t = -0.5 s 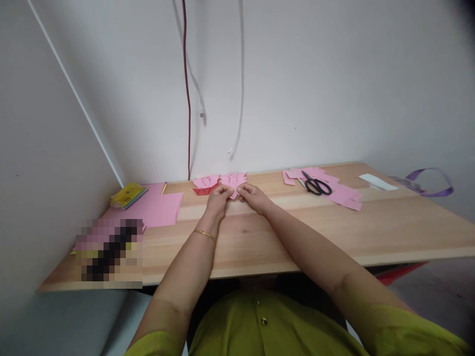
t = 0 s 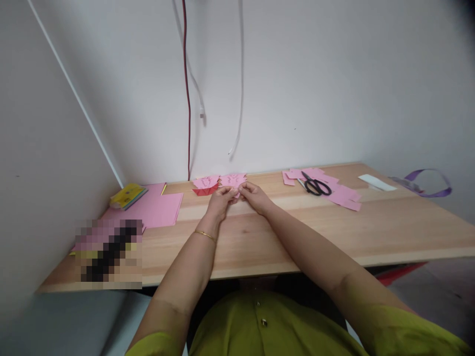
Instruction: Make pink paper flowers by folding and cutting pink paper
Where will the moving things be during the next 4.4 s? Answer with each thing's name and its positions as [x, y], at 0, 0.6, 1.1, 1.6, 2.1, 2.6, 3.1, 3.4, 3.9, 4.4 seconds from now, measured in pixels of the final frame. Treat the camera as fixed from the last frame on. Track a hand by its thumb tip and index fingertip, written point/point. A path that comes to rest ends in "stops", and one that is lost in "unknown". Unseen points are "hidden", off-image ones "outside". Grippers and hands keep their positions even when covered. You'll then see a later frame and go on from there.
left hand: [238, 189]/[235, 191] [233, 189]/[236, 190] [236, 194]/[232, 188] [236, 194]/[231, 190] [238, 195]/[230, 192] [235, 194]/[227, 192] [238, 192]/[229, 193] [235, 188]/[230, 191] [228, 184]/[226, 185] [237, 194]/[232, 195]
right hand: [238, 189]/[239, 192] [241, 188]/[239, 188] [242, 188]/[239, 185] [245, 181]/[242, 182] [236, 196]/[240, 194] [243, 185]/[248, 187] [238, 192]/[237, 189] [236, 194]/[236, 193] [236, 195]/[234, 193] [237, 193]/[238, 193]

